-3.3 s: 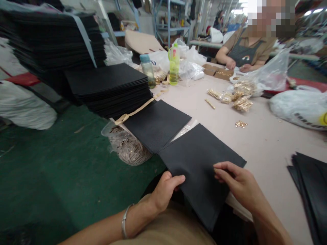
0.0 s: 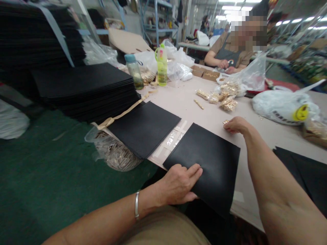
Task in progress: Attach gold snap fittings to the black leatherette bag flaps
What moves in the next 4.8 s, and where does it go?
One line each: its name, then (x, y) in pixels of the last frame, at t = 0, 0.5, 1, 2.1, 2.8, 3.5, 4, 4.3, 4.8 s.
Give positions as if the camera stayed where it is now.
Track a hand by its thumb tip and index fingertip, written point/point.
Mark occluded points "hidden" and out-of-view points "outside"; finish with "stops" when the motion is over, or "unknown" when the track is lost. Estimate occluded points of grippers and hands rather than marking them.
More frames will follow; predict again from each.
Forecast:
black leatherette flap: (205, 163) (203, 163) (202, 162) (204, 156) (212, 158) (246, 172) outside outside outside
gold snap cap: (225, 124) (200, 164) (197, 167) (201, 164) (213, 168) (256, 184) outside outside outside
left hand: (197, 198)/(202, 171) (195, 196)/(201, 174) (194, 195)/(201, 174) (189, 189)/(201, 173) (197, 179)/(209, 173) (249, 213)/(253, 204) (225, 178)/(227, 174) (224, 177)/(226, 174) (222, 178)/(225, 176)
right hand: (225, 127)/(225, 127) (203, 165)/(204, 167) (202, 167)/(202, 170) (201, 167)/(200, 166) (271, 172)/(261, 166) (257, 194)/(252, 185) outside outside outside

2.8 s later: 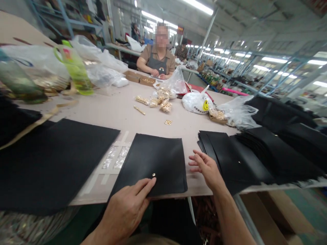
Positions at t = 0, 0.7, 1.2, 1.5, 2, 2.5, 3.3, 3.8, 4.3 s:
black leatherette flap: (152, 165) (176, 165) (254, 151) (250, 158) (244, 161) (242, 158) stops
gold snap cap: (154, 175) (185, 171) (252, 156) (251, 165) (247, 166) (246, 163) (246, 163) (246, 163) hidden
left hand: (145, 193)/(157, 179) (190, 194)/(193, 183) (170, 176)/(172, 170) (169, 175)/(171, 171) (169, 177)/(171, 173) (170, 177)/(172, 173) (169, 175)/(170, 172) (167, 175)/(169, 172) (138, 149)/(155, 151)
right hand: (196, 154)/(193, 152) (192, 176)/(189, 169) (262, 162)/(265, 166) (260, 176)/(269, 181) (250, 172)/(260, 176) (268, 179)/(286, 180) (257, 163)/(270, 160) (277, 163)/(285, 160) unknown

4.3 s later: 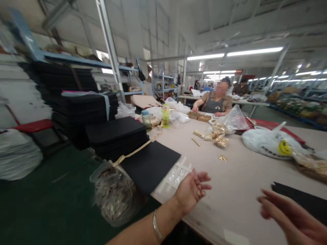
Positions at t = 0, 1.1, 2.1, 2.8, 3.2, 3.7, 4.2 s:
black leatherette flap: (151, 165) (151, 165) (151, 165) (151, 165) (151, 165) (169, 193) (191, 209)
gold snap post: (198, 193) (190, 190) hidden (158, 200) (167, 199) (177, 199) (186, 198)
left hand: (196, 170)/(209, 177) (190, 191)/(193, 188) (185, 206)/(190, 200) (154, 206)/(157, 198) (142, 200)/(143, 199) (162, 218)/(159, 224) (171, 203)/(170, 209)

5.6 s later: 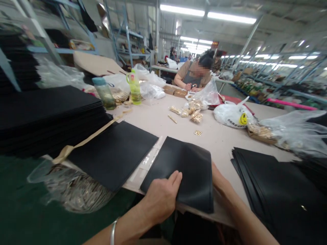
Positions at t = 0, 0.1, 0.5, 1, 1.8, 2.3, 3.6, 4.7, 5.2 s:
black leatherette flap: (181, 171) (181, 175) (180, 174) (180, 173) (179, 173) (178, 171) (178, 172) (195, 170) (291, 185)
gold snap cap: hidden hidden hidden (200, 134) (180, 179) (180, 181) (181, 182) (191, 170) (301, 192)
left hand: (170, 194)/(181, 174) (173, 201)/(183, 179) (171, 209)/(180, 182) (182, 211)/(182, 184) (179, 210)/(182, 187) (179, 209)/(183, 187) (181, 211)/(182, 188) unknown
right hand: (198, 156)/(195, 153) (206, 151)/(203, 148) (200, 135)/(201, 136) (195, 138)/(195, 141) (182, 179)/(181, 184) (182, 179)/(182, 183) (182, 179)/(183, 183) (198, 180)/(195, 176) outside/(325, 197)

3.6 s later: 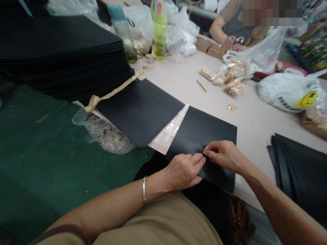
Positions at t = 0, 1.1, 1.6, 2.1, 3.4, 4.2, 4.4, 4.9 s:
black leatherette flap: (205, 144) (207, 140) outside (325, 179) stops
black leatherette flap: (142, 111) (142, 111) (142, 111) (142, 111) (140, 110) (142, 112) (157, 136) (170, 153)
gold snap cap: (204, 154) (237, 150) outside hidden hidden hidden hidden hidden
gold snap post: hidden hidden hidden (200, 160) (185, 140) (177, 141) (175, 142) (170, 142)
right hand: (206, 151)/(205, 155) (231, 158)/(225, 153) outside (229, 175)/(217, 165) (186, 141)/(185, 140) (154, 119)/(153, 122) (165, 138)/(166, 142) (170, 143)/(169, 142)

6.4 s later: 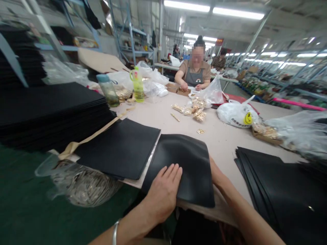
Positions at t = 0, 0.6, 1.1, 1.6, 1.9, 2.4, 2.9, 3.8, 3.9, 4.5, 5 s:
black leatherette flap: (180, 168) (182, 171) (179, 168) (178, 163) (183, 166) (181, 167) (180, 166) (180, 166) (180, 166) (179, 165) (196, 168)
gold snap cap: hidden hidden hidden hidden (197, 164) (182, 176) (183, 176) (182, 175) (182, 175) (183, 173) (200, 180)
left hand: (171, 191)/(183, 170) (182, 200)/(187, 177) (181, 193)/(184, 177) (177, 185)/(184, 177) (185, 205)/(185, 180) (185, 203)/(184, 181) (184, 204)/(184, 181) (182, 201)/(184, 181) (182, 201)/(184, 181) (179, 197)/(184, 183) (203, 197)/(208, 189)
right hand: (197, 154)/(195, 152) (198, 132)/(198, 134) (194, 132)/(197, 130) (208, 145)/(206, 146) (196, 166)/(197, 163) (183, 175)/(183, 178) (184, 175)/(184, 178) (185, 174)/(184, 178) (185, 174)/(185, 177) (189, 167)/(192, 162) (222, 173)/(225, 163)

